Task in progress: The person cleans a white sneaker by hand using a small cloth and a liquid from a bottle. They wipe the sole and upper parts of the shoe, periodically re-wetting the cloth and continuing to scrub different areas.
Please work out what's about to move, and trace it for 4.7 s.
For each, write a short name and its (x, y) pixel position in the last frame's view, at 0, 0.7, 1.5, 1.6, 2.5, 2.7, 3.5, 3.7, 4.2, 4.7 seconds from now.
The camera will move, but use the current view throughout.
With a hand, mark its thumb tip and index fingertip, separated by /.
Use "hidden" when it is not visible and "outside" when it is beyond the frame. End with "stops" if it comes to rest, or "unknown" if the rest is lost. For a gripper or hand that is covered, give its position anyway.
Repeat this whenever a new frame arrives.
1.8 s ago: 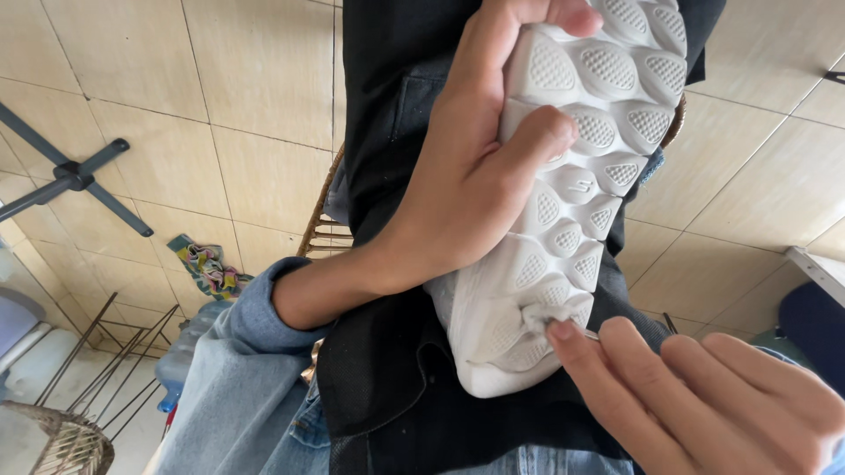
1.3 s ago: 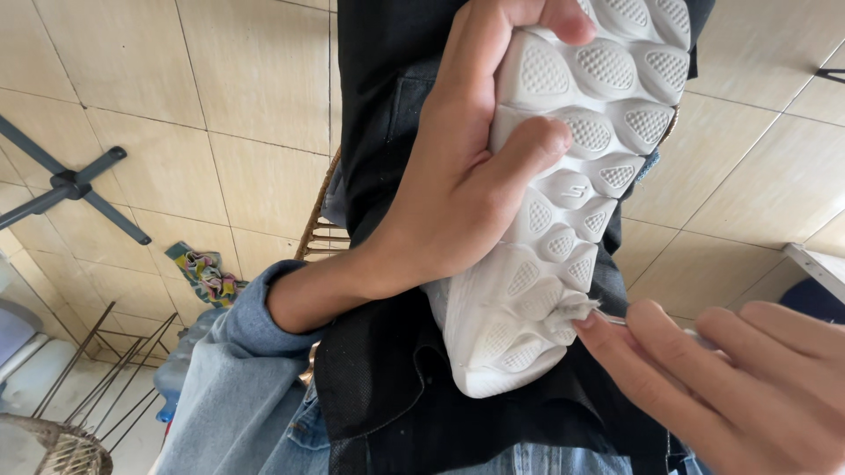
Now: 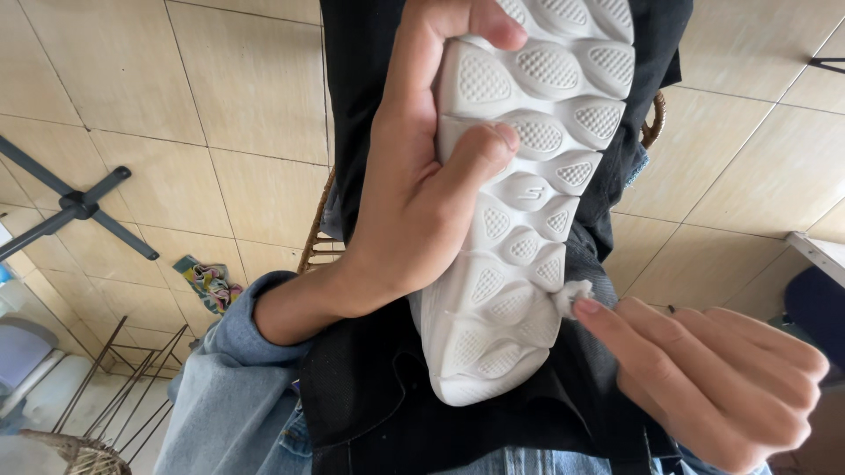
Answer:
gray slip-on sneaker with white sole: (531, 185) (561, 187) (537, 184) (532, 183) (517, 195) (536, 195) (533, 186) (535, 185) (551, 190) (574, 201)
small white cloth wad: (572, 298) (529, 298) (564, 299) (581, 293) (510, 347) (506, 346) (546, 339) (540, 329) (522, 336) (505, 343)
left hand: (501, 135)/(511, 53) (539, 145)/(576, 67) (507, 136)/(518, 59) (505, 136)/(513, 68) (475, 166)/(479, 98) (506, 151)/(516, 85) (506, 138)/(514, 79) (509, 138)/(514, 88) (535, 135)/(548, 75) (576, 144)/(620, 85)
right hand: (617, 297)/(589, 322) (553, 301)/(549, 300) (616, 317)/(580, 310) (625, 367)/(596, 311) (533, 352)/(527, 358) (537, 344)/(527, 346) (574, 339)/(554, 338) (574, 323)/(545, 331) (531, 331)/(540, 344) (516, 347)/(514, 350)

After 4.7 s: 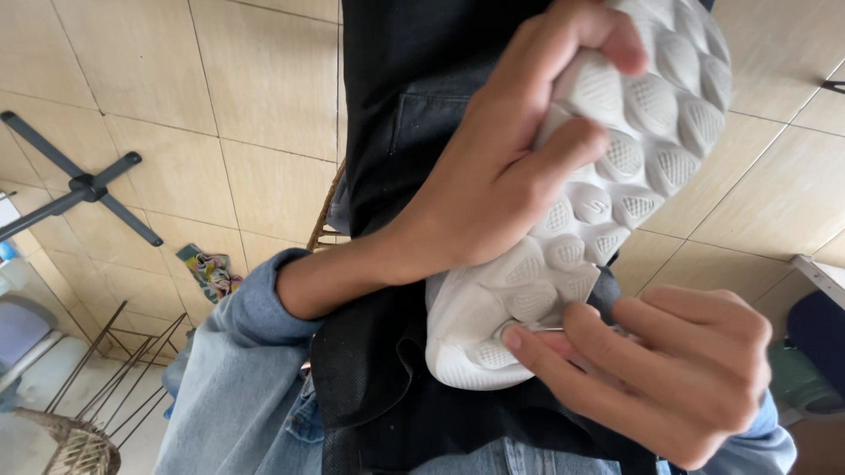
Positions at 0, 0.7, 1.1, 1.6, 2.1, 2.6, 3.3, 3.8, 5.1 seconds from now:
gray slip-on sneaker with white sole: (585, 198) (582, 210) (569, 205) (564, 195) (516, 201) (491, 200) stops
small white cloth wad: (510, 334) (528, 343) (524, 340) (507, 344) (737, 271) (725, 195) (731, 144) (757, 136) (651, 157)
thin metal pick: (554, 330) (561, 347) (561, 351) (545, 364) hidden hidden (796, 130) (785, 164) hidden
left hand: (591, 138)/(638, 80) (579, 227)/(641, 182) (565, 219)/(632, 161) (557, 202)/(613, 133) (604, 129)/(586, 110) (777, 243)/(837, 202) (735, 205)/(762, 125) (755, 192)/(761, 141) (657, 165)/(645, 129)
right hand: (521, 338)/(517, 341) (547, 341)/(546, 350) (550, 347)/(542, 345) (538, 410)/(518, 365) (762, 293)/(741, 274) (750, 212)/(748, 198) (726, 154)/(725, 142) (716, 150)/(751, 145) (662, 147)/(666, 160)

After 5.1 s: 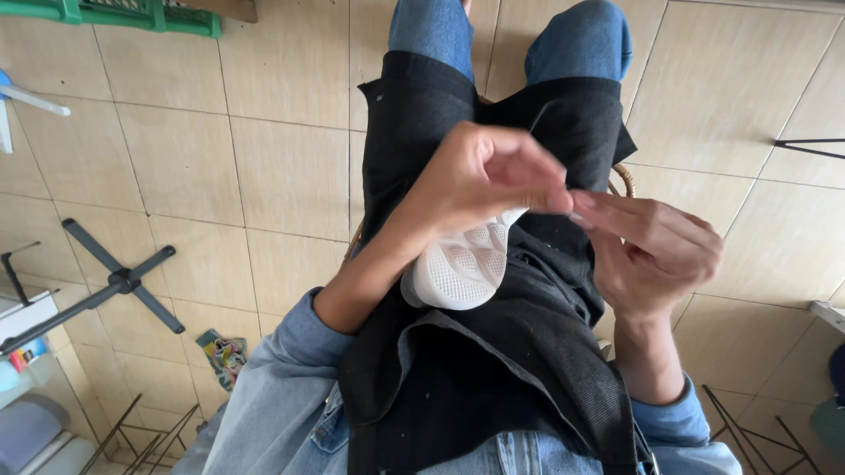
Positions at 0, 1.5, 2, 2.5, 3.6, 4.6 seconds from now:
gray slip-on sneaker with white sole: (462, 251) (511, 298) (514, 304) (515, 306) (510, 281) (479, 269)
small white cloth wad: (573, 211) (521, 455) (532, 450) (544, 445) (493, 429) (526, 421)
thin metal pick: hidden hidden hidden hidden (568, 443) outside
left hand: (569, 215)/(564, 192) (473, 394)/(492, 326) (476, 397)/(498, 322) (476, 393)/(496, 322) (462, 375)/(477, 311) (441, 350)/(433, 297)
right hand: (585, 204)/(586, 213) outside/(520, 473) unknown

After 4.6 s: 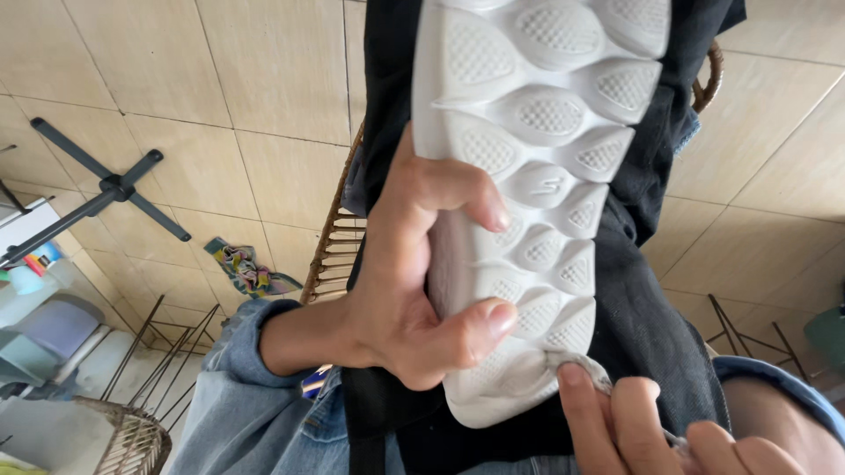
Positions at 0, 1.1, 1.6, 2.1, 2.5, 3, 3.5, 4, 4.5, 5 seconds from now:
gray slip-on sneaker with white sole: (539, 178) (581, 148) (587, 142) (588, 149) (602, 152) (603, 156) (628, 163) (602, 156) (602, 153) (580, 138)
small white cloth wad: (576, 365) (641, 379) (592, 355) (665, 360) (598, 361) (599, 351) (615, 381) (564, 364) (591, 355) (539, 341)
thin metal pick: (671, 439) hidden (707, 400) (711, 396) (715, 392) (709, 372) (682, 373) (654, 374) (706, 364) (680, 364)
left hand: (498, 309)/(486, 227) (518, 282)/(513, 191) (528, 275)/(530, 193) (522, 281)/(521, 194) (535, 279)/(537, 196) (544, 274)/(557, 197) (555, 283)/(574, 198) (541, 268)/(560, 192) (542, 268)/(563, 187) (542, 244)/(554, 165)
right hand: (574, 403)/(576, 372) (686, 440)/(660, 371) (623, 391)/(598, 360) outside/(665, 354) (647, 438)/(606, 361) (670, 412)/(606, 359) (628, 379)/(608, 391) (579, 390)/(560, 375) (655, 464)/(595, 356) (558, 391)/(540, 357)

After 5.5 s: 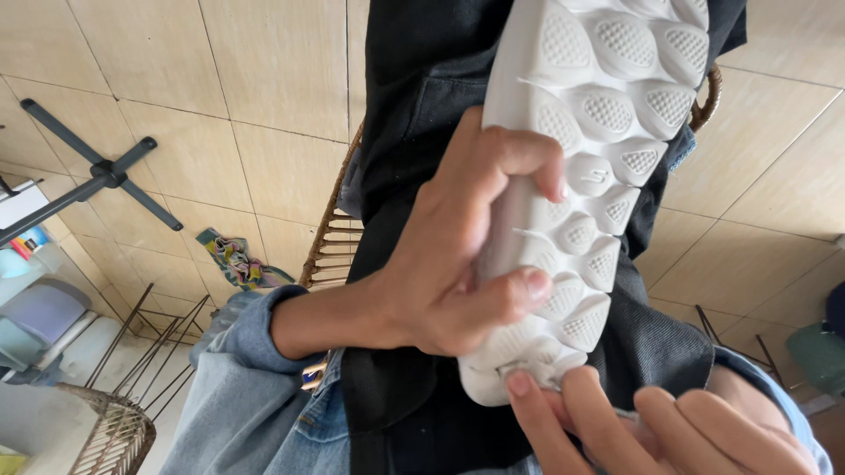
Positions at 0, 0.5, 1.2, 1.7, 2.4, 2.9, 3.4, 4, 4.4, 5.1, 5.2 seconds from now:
gray slip-on sneaker with white sole: (584, 172) (596, 168) (595, 167) (594, 163) (597, 184) (613, 183) (604, 168) (600, 172) (615, 184) (619, 225) (663, 267)
small white cloth wad: (528, 372) (531, 361) (669, 436) (582, 358) (577, 367) (564, 361) (575, 362) (579, 360) (560, 356) (474, 374) outside
thin metal pick: (646, 387) (622, 386) (621, 377) (620, 372) hidden hidden hidden hidden (610, 358) hidden hidden
left hand: (535, 277)/(553, 199) (546, 281)/(568, 201) (550, 284)/(550, 198) (521, 283)/(518, 203) (521, 299)/(526, 220) (536, 302)/(545, 220) (538, 290)/(544, 210) (548, 290)/(567, 210) (560, 295)/(597, 212) (572, 292)/(606, 214) (605, 306)/(662, 227)
right hand: (552, 404)/(531, 377) (548, 388)/(528, 376) (642, 443)/(661, 395) (614, 375)/(586, 361) (615, 354)/(580, 371) (601, 354)/(575, 368) (616, 367)/(582, 367) (618, 343)/(589, 360) (591, 375)/(572, 362) (526, 379)/(496, 396) (622, 428)/(568, 447)

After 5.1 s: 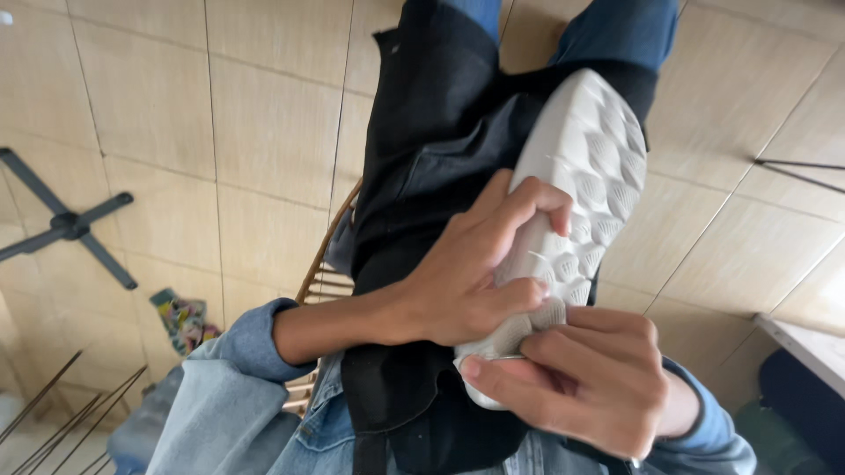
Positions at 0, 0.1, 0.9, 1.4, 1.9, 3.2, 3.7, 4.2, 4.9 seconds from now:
gray slip-on sneaker with white sole: (561, 231) (585, 248) hidden hidden hidden hidden hidden hidden hidden
small white cloth wad: (465, 362) (531, 433) outside outside outside outside outside outside hidden
left hand: (536, 295)/(555, 239) (559, 303)/(589, 245) unknown
right hand: (505, 366)/(483, 376) (576, 387)/(538, 404) outside outside outside outside outside outside unknown

